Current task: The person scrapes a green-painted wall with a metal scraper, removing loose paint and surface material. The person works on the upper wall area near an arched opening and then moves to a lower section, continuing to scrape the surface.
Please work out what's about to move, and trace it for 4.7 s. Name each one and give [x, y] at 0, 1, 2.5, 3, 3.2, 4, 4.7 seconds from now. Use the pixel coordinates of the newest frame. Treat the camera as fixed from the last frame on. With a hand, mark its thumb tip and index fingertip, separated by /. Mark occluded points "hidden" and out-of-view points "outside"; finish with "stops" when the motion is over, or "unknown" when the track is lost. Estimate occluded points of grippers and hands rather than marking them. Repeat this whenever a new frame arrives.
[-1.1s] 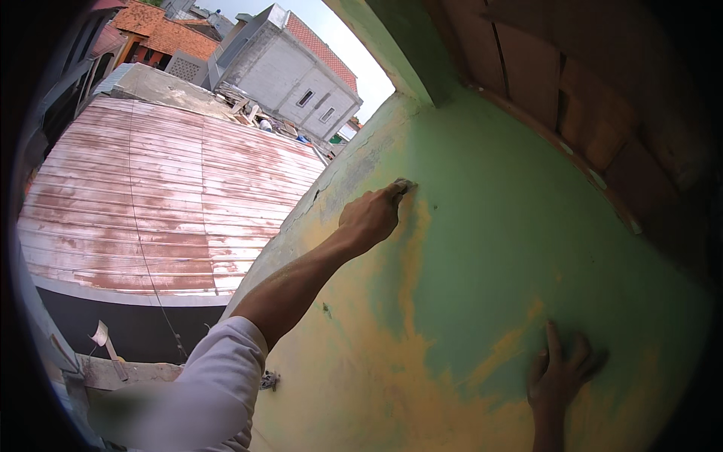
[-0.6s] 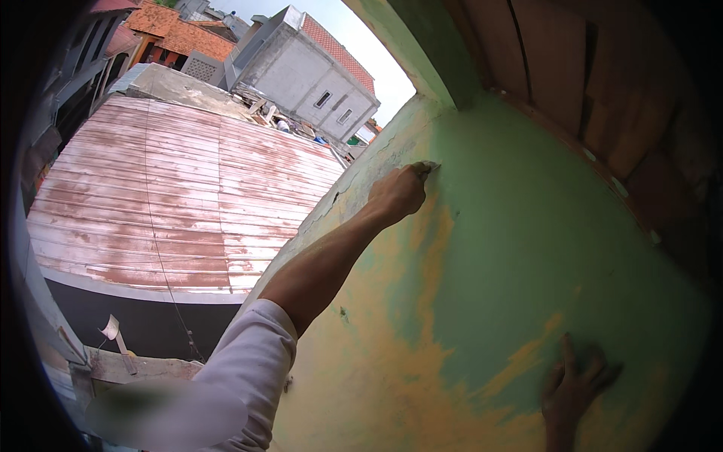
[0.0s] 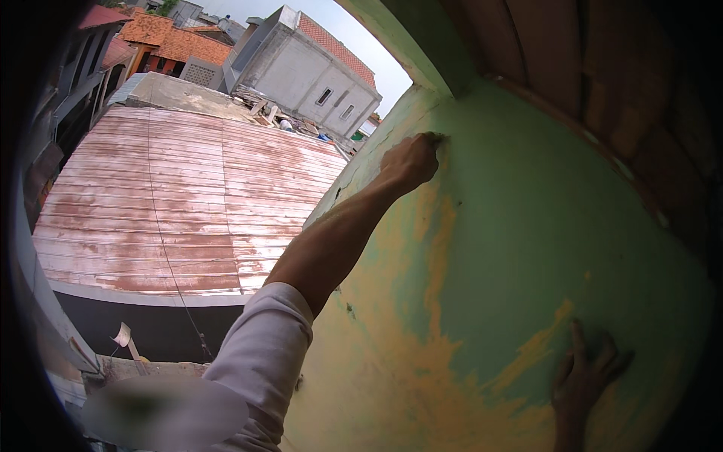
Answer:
metal scraper: [436, 139] [442, 170] [420, 257] [432, 210] [438, 208] [437, 194] [444, 174]
left hand: [431, 148]/[438, 141] [438, 175]/[443, 165] [409, 276]/[414, 258] [425, 225]/[426, 213] [431, 224]/[433, 212] [430, 209]/[433, 197] [438, 184]/[443, 174]
right hand: [574, 354]/[582, 326] [563, 365]/[574, 334] [573, 360]/[582, 332] [573, 363]/[582, 334] [579, 363]/[588, 337] stops

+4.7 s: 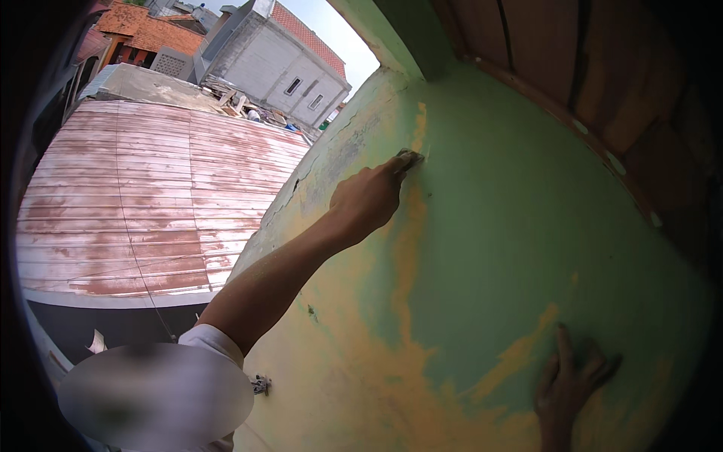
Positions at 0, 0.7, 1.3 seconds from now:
metal scraper: [408, 160] [380, 231] [410, 162]
left hand: [401, 171]/[407, 160] [367, 251]/[372, 234] [401, 176]/[402, 165]

